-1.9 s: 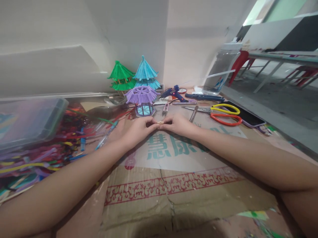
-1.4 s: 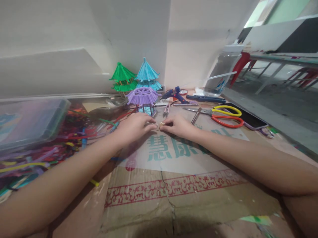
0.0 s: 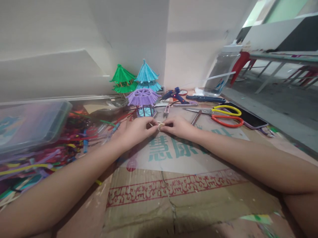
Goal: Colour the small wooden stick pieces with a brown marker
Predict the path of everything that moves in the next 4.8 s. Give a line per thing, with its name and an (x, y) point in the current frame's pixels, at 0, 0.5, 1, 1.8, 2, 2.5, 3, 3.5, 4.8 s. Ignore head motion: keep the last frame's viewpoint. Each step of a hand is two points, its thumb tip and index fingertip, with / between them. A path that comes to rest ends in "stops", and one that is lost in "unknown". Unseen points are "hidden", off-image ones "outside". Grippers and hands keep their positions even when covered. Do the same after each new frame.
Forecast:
small wooden stick: (136, 138) (136, 138) (136, 138) (136, 138) (136, 138) (149, 135) (159, 122) hidden hidden
left hand: (158, 127)/(158, 130) (159, 129)/(158, 130) (158, 130)/(158, 131) (155, 124)/(154, 126) (142, 128)/(142, 129) (146, 137)/(147, 138) (158, 128)/(158, 129) (159, 128)/(158, 129) unknown

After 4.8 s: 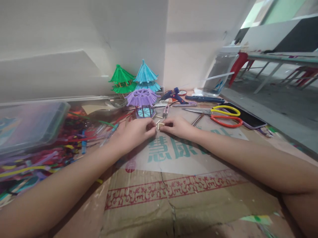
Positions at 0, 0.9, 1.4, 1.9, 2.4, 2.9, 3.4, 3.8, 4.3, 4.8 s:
brown marker: (197, 120) (197, 120) (197, 120) (197, 120) (186, 114) (176, 108) (189, 99) (185, 117) (187, 116) (181, 120)
brown marker cap: (193, 124) (193, 124) (193, 124) (184, 119) (175, 114) (167, 109) (187, 116) stops
right hand: (160, 128)/(160, 131) (159, 129)/(159, 132) (159, 126)/(157, 130) (168, 118)/(161, 111) unknown

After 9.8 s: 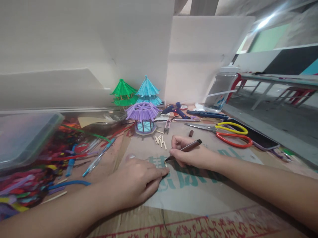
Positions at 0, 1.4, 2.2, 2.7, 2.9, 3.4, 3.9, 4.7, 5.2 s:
left hand: (158, 178)/(169, 174) (158, 177)/(167, 175) (158, 178)/(166, 177) (151, 182)/(161, 180) (155, 187)/(164, 177) (156, 189)/(170, 171) stops

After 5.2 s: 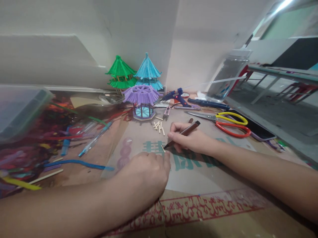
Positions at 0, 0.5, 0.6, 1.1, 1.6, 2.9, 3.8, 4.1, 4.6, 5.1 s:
brown marker: (182, 135) (182, 135) (183, 135) (182, 135) (183, 135) (185, 134) (185, 133) (183, 132) (183, 133) (187, 126)
left hand: (152, 170)/(166, 157) (153, 171)/(165, 157) (153, 171)/(165, 156) (163, 160)/(151, 150) (164, 154)/(156, 148) (165, 152)/(158, 145) (166, 152)/(157, 148) (166, 152)/(158, 147) (165, 151)/(159, 146) (165, 149)/(163, 142)
right hand: (164, 136)/(173, 139) (164, 136)/(172, 140) (164, 136)/(172, 140) (163, 137)/(172, 139) (165, 135)/(173, 139) (168, 134)/(174, 138) (166, 134)/(173, 138) (165, 133)/(174, 136) (165, 136)/(174, 139) (171, 123)/(173, 133)

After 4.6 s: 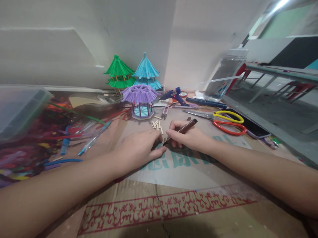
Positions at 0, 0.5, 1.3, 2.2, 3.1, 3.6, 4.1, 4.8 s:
brown marker: (180, 132) (185, 125) (183, 130) (182, 130) (185, 127) (183, 126) (182, 126) (180, 130)
left hand: (163, 149)/(157, 144) (163, 148)/(161, 141) (162, 147)/(159, 137) (162, 147)/(158, 138) (163, 147)/(158, 142) (159, 153)/(159, 147) (159, 163)/(167, 150) (162, 162)/(165, 149)
right hand: (163, 134)/(172, 137) (169, 122)/(171, 131) (164, 132)/(173, 133) (164, 132)/(172, 134) (167, 126)/(169, 133) (166, 128)/(168, 125) (165, 130)/(172, 129) (166, 135)/(171, 135)

